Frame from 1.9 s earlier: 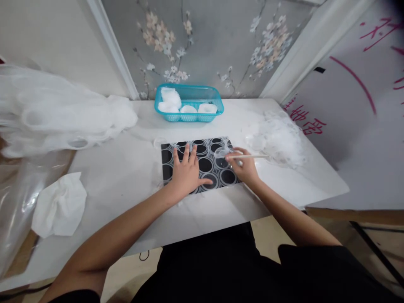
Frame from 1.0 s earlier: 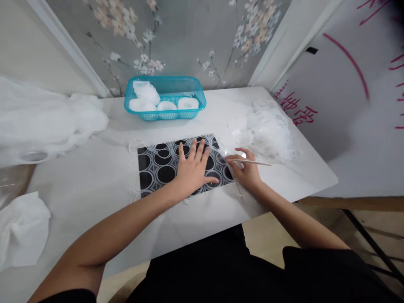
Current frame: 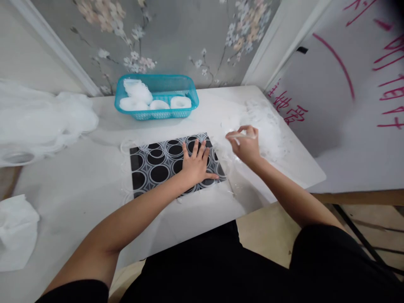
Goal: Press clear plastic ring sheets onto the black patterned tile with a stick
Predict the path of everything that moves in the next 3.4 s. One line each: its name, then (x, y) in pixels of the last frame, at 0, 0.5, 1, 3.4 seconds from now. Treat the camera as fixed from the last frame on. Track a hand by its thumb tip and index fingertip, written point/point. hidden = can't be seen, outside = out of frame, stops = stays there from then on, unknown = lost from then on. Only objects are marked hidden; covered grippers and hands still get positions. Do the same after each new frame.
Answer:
white pen-like stick: (243, 136) (295, 119) (234, 152) (232, 133)
left hand: (220, 175)/(208, 147) (222, 174)/(217, 155) (224, 167)/(211, 148) (123, 165)/(122, 166)
right hand: (231, 140)/(227, 141) (269, 121)/(263, 124) (232, 146)/(228, 148) (215, 143)/(219, 147)

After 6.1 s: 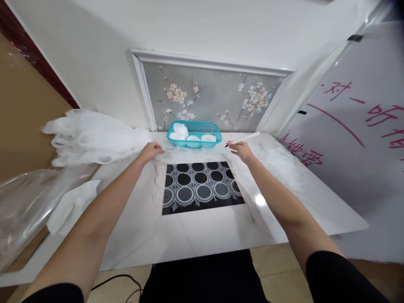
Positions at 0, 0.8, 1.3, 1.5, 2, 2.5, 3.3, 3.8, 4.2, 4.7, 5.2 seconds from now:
white pen-like stick: (244, 140) (180, 181) (183, 185) (186, 198) (204, 180) (207, 188) (208, 191) (232, 162) (223, 190) (226, 191) (263, 161)
left hand: (166, 152)/(161, 149) (170, 221)/(169, 221) (168, 215)/(168, 207) (168, 215)/(169, 210) (169, 214)/(171, 209) (184, 229)/(185, 207) (186, 228)/(186, 207) (187, 237)/(186, 207) (209, 231)/(204, 204) (211, 225)/(205, 201) (213, 221)/(206, 201)
right hand: (228, 144)/(227, 145) (168, 200)/(167, 201) (168, 200)/(167, 202) (171, 204)/(166, 208) (185, 181)/(182, 182) (189, 199)/(186, 200) (190, 201)/(187, 201) (209, 166)/(205, 167) (209, 196)/(208, 196) (209, 198)/(207, 197) (238, 160)/(232, 160)

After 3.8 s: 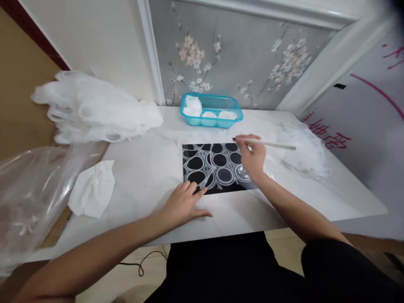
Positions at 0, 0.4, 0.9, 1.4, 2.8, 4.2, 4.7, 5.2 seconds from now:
white pen-like stick: (265, 143) (246, 173) (249, 175) (301, 143) (277, 172) (294, 137) (280, 149) (280, 146)
left hand: (212, 218)/(206, 189) (234, 213)/(225, 187) (236, 208)/(225, 183) (239, 204)/(226, 184) (268, 195)/(258, 177) (245, 196)/(243, 180) (192, 168)/(188, 167) (181, 172)/(173, 175)
right hand: (235, 147)/(229, 148) (231, 179)/(229, 179) (231, 180)/(227, 179) (269, 141)/(260, 141) (268, 174)/(262, 177) (286, 135)/(281, 135) (266, 160)/(263, 161) (266, 161)/(263, 164)

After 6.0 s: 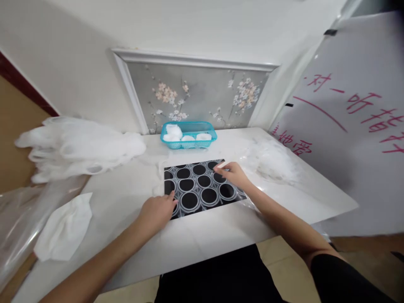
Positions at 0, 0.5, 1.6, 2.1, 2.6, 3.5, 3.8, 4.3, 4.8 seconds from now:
white pen-like stick: (227, 162) (180, 178) (201, 178) (201, 178) (205, 184) (210, 193) (245, 156) (233, 175) (238, 174)
left hand: (174, 201)/(173, 192) (175, 215)/(174, 202) (185, 214)/(181, 198) (189, 217)/(184, 198) (187, 216)/(184, 200) (206, 215)/(200, 193) (207, 209)/(201, 192) (221, 200)/(216, 185) (220, 203)/(215, 186)
right hand: (215, 168)/(215, 172) (168, 193)/(168, 195) (186, 189)/(185, 192) (186, 189)/(185, 192) unknown

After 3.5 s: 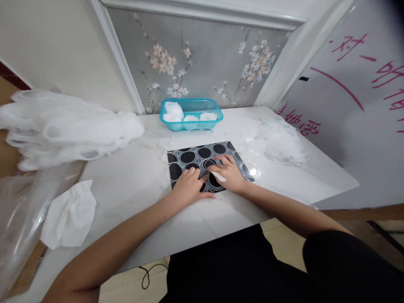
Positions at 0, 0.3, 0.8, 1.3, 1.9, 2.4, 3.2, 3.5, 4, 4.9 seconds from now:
white pen-like stick: (218, 176) (257, 137) (242, 158) (246, 156) (252, 154) (303, 114) (274, 169) (274, 169) (274, 169) (319, 133)
left hand: (215, 197)/(207, 176) (216, 193)/(208, 175) (229, 183)/(223, 168) (229, 186)/(222, 169) (245, 176)/(234, 163) (247, 179)/(234, 163) (255, 203)/(245, 177) (255, 201)/(245, 177) (256, 200)/(245, 178) (259, 200)/(251, 176)
right hand: (215, 165)/(209, 166) (239, 140)/(235, 143) (229, 163)/(226, 165) unknown

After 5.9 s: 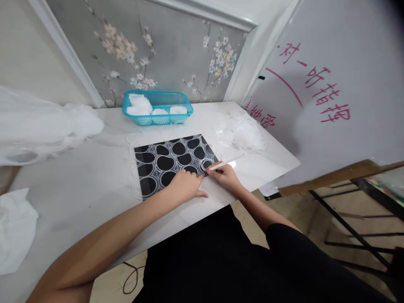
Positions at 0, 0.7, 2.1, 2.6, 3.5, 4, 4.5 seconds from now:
white pen-like stick: (226, 162) (227, 163) (240, 150) (227, 161) (225, 162) (222, 176) (246, 142)
left hand: (208, 196)/(203, 174) (210, 195)/(204, 175) (208, 195)/(207, 181) (209, 198)/(206, 176) stops
right hand: (209, 170)/(207, 172) (209, 170)/(208, 172) (251, 144)/(251, 145) (210, 170)/(209, 172) (209, 171)/(207, 173) (209, 175)/(204, 174) (232, 133)/(230, 135)

